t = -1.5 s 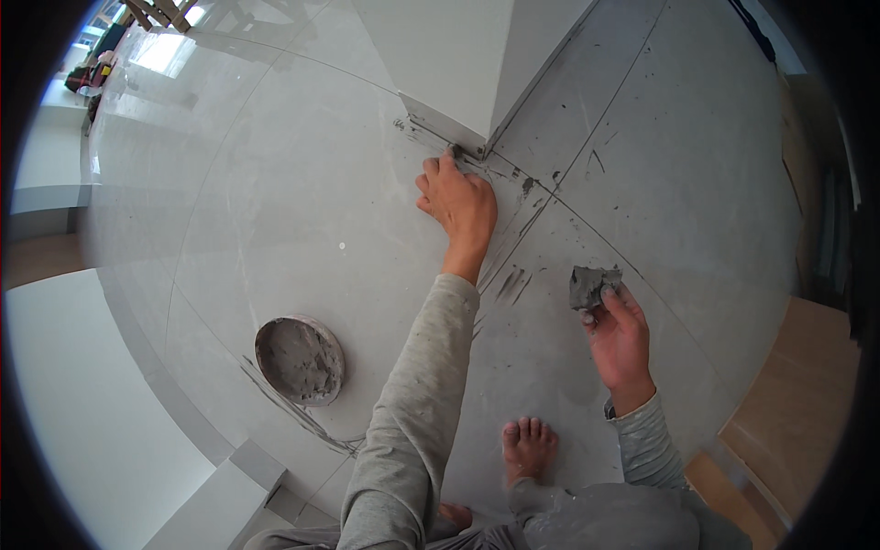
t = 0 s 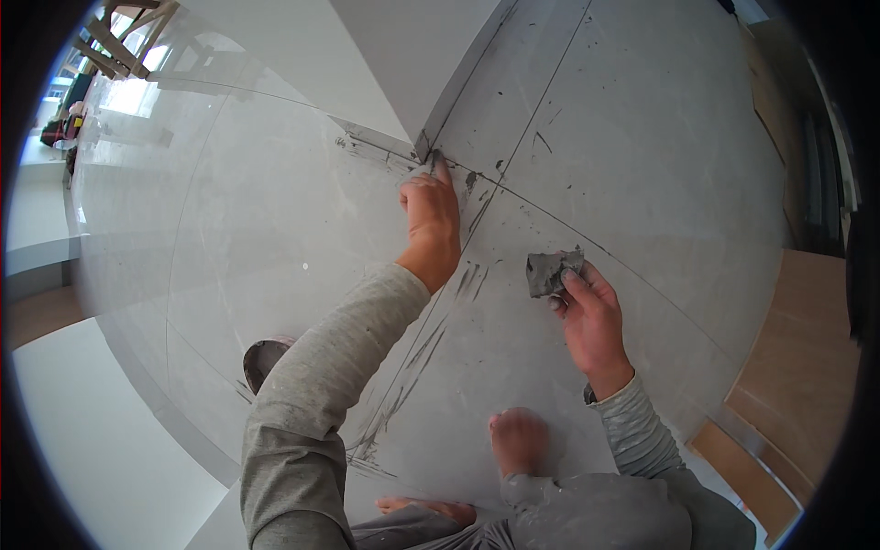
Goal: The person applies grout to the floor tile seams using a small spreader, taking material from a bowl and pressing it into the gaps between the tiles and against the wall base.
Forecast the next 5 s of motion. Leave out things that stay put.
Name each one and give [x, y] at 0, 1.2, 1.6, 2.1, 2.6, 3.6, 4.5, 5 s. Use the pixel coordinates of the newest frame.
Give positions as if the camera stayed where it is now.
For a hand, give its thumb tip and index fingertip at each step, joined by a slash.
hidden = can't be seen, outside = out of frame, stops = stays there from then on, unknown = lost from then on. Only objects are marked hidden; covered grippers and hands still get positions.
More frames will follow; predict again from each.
small grout-covered spreader: [553, 272] [567, 271] [565, 271] [567, 271] [564, 273] [575, 275] [587, 273] [578, 274]
left hand: [422, 211]/[440, 159] [493, 158]/[447, 141] [475, 169]/[434, 158] [472, 186]/[417, 159] [486, 190]/[443, 169] [429, 206]/[431, 160] [422, 209]/[440, 161] [471, 186]/[442, 168]
right hand: [570, 272]/[563, 260] [582, 271]/[576, 257] [581, 270]/[575, 257] [581, 271]/[574, 258] [582, 273]/[574, 258] [590, 275]/[584, 262] [602, 275]/[596, 257] [594, 276]/[588, 262]

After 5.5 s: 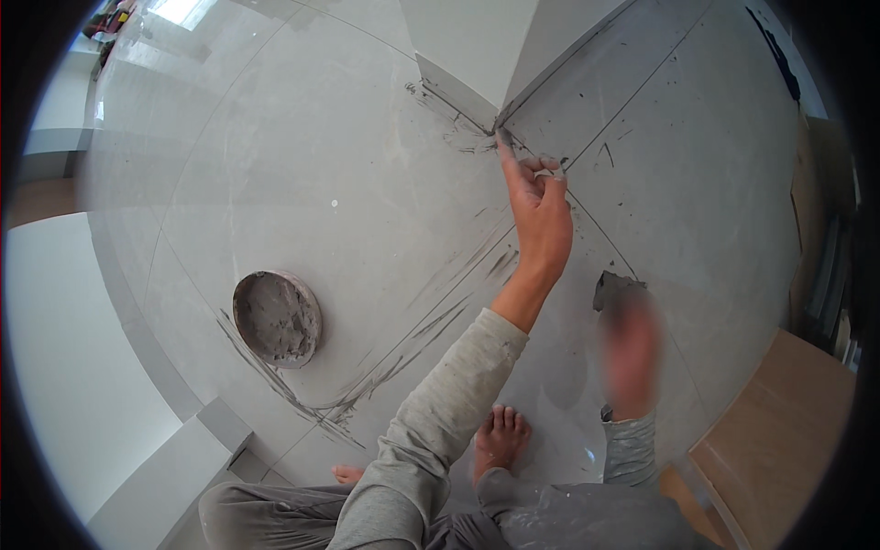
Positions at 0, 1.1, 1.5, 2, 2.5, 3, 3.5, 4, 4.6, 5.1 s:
small grout-covered spreader: [617, 291] [612, 289] [604, 289] [616, 291] [611, 286] [602, 284] stops
left hand: [557, 178]/[500, 139] [467, 145]/[453, 118] [459, 128]/[440, 103] [439, 95]/[434, 73] [425, 87]/[427, 67] [436, 84]/[432, 58] [433, 98]/[417, 68] [432, 102]/[429, 71] [444, 105]/[449, 92] [415, 99]/[418, 82]
right hand: [631, 299]/[627, 283] [626, 295]/[623, 278] [619, 296]/[616, 277] [630, 299]/[626, 280] [625, 294]/[622, 274] [617, 294]/[615, 273] [612, 292]/[611, 269] [610, 292]/[608, 269] [612, 295]/[610, 274] [616, 295]/[614, 273]

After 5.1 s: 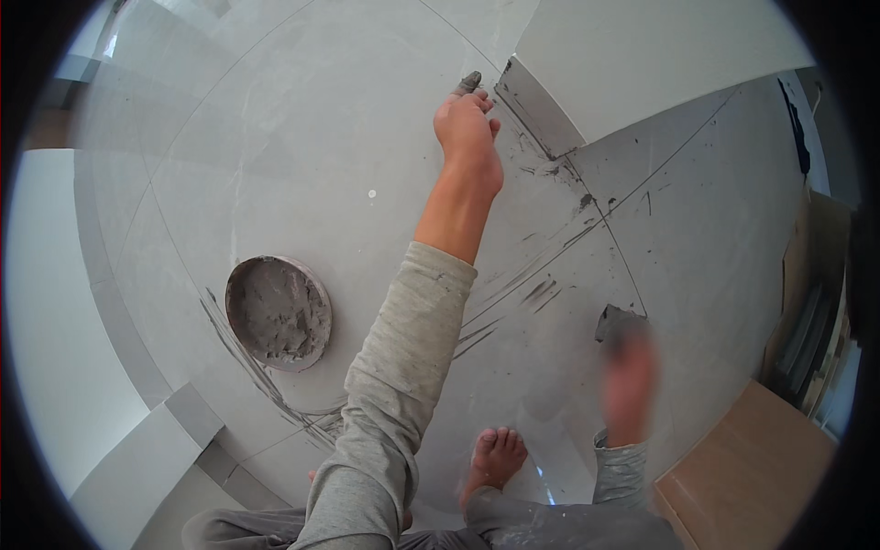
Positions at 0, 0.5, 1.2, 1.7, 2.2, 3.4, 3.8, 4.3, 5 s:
small grout-covered spreader: [619, 324] [618, 325] [616, 325] [618, 325] [621, 326] [588, 175] [623, 272] [383, 389] [275, 424]
left hand: [483, 102]/[484, 85] [493, 102]/[503, 96] [509, 99]/[504, 68] [524, 128]/[497, 75] [485, 104]/[481, 72] [461, 135]/[481, 114] [516, 338]/[533, 307] [321, 446]/[315, 424] [287, 467]/[269, 451]

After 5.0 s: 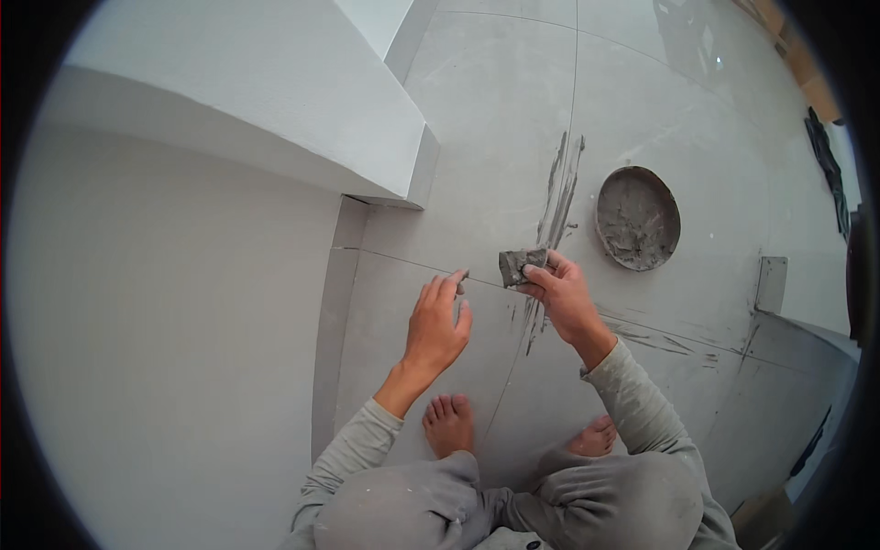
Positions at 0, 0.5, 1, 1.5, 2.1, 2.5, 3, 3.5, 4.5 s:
small grout-covered spreader: [523, 267] [581, 379] [596, 362] [595, 335] [554, 263] [509, 189] [496, 168] [545, 199] [564, 231]
left hand: [467, 306]/[466, 275] [410, 302]/[398, 273] [443, 263]/[432, 232] [447, 201]/[443, 152] [441, 262]/[424, 217] [454, 202]/[437, 155] [457, 240]/[441, 193] [446, 233]/[433, 184] [448, 209]/[436, 168]
right hand: [529, 268]/[521, 259] [586, 383]/[586, 366] [598, 365]/[599, 351] [597, 340]/[599, 323] [560, 267]/[557, 252] [515, 187]/[511, 175] [500, 169]/[499, 161] [550, 197]/[547, 185] [568, 231]/[566, 218]

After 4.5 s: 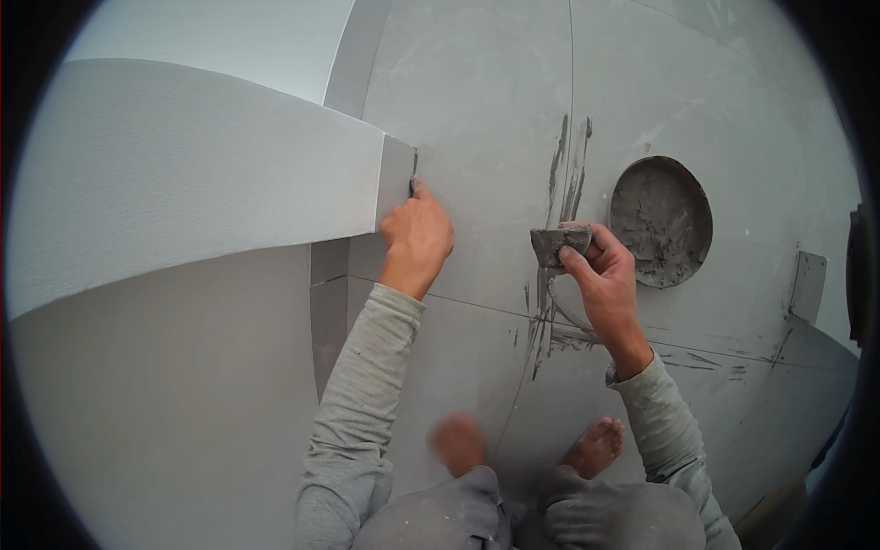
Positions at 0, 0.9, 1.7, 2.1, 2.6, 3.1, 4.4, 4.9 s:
small grout-covered spreader: [560, 246] [557, 274] [549, 281] [545, 293] [571, 277] [575, 279] [566, 294] [450, 267]
left hand: [428, 222]/[410, 174] [432, 282]/[407, 234] [504, 293]/[521, 250] [512, 320]/[533, 296] [433, 197]/[413, 161] [425, 201]/[408, 155] [425, 273]/[405, 223] [414, 317]/[399, 288]
right hand: [565, 247]/[562, 229] [563, 275]/[559, 254] [564, 279]/[551, 263] [560, 288]/[546, 270] [585, 274]/[576, 252] [587, 277]/[577, 254] [578, 293]/[569, 267] [456, 262]/[451, 259]

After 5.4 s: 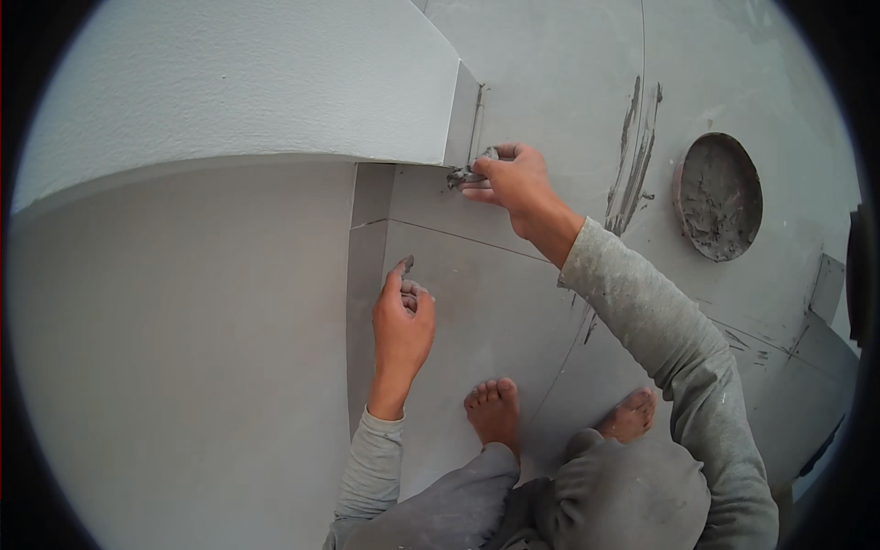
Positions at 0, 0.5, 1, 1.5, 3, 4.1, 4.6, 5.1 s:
small grout-covered spreader: [470, 172] [483, 144] [481, 170] [463, 159] [606, 201] [618, 226] [615, 233] [617, 238]
left hand: [425, 292]/[408, 262] [439, 283]/[427, 253] [461, 227]/[452, 207] [446, 232]/[433, 213] [420, 196]/[427, 179] [432, 228]/[441, 169] [431, 220]/[443, 169] [471, 228]/[438, 194]
right hand: [478, 165]/[491, 156] [493, 127]/[505, 118] [484, 166]/[497, 153] [468, 142]/[488, 123] [623, 194]/[621, 174] [632, 217]/[632, 196] [630, 225]/[630, 203] [631, 231]/[631, 209]

